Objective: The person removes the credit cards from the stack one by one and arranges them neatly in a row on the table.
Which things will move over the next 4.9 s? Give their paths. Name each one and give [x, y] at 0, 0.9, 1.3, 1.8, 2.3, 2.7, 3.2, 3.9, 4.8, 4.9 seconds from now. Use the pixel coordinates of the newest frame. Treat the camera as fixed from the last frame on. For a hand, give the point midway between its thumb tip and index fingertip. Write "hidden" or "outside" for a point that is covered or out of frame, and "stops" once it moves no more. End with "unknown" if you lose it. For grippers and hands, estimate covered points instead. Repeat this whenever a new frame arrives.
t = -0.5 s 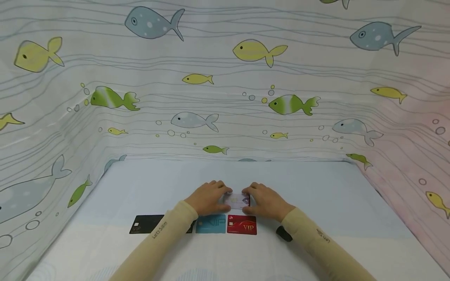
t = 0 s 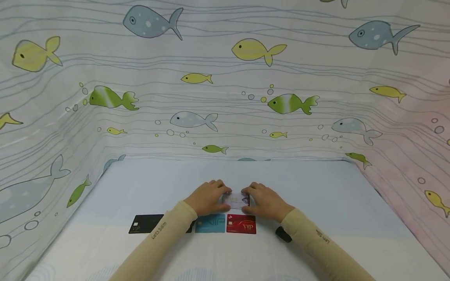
pale lavender VIP card: [236, 200] [238, 199] [238, 200] [243, 202] [260, 213] [273, 222] stops
left hand: [226, 201] [227, 200] [228, 199] [233, 203] [248, 214] [261, 224] [262, 226] [262, 226] [239, 205] [235, 204]
right hand: [238, 203] [239, 203] [239, 205] [245, 207] [263, 217] [275, 226] [276, 227] [276, 228] [259, 209] [256, 209]

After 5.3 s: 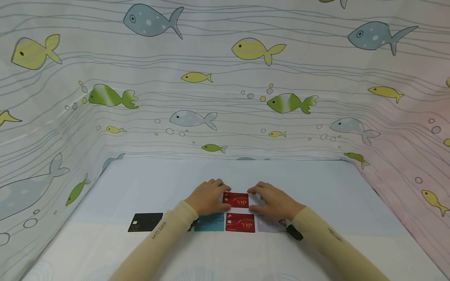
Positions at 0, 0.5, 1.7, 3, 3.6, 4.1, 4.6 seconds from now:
red VIP card: [236, 200] [236, 199] [239, 199] [297, 215] [309, 223] stops
left hand: [227, 200] [225, 201] [228, 201] [281, 217] [290, 227] stops
right hand: [245, 203] [241, 202] [244, 203] [298, 219] [308, 226] stops

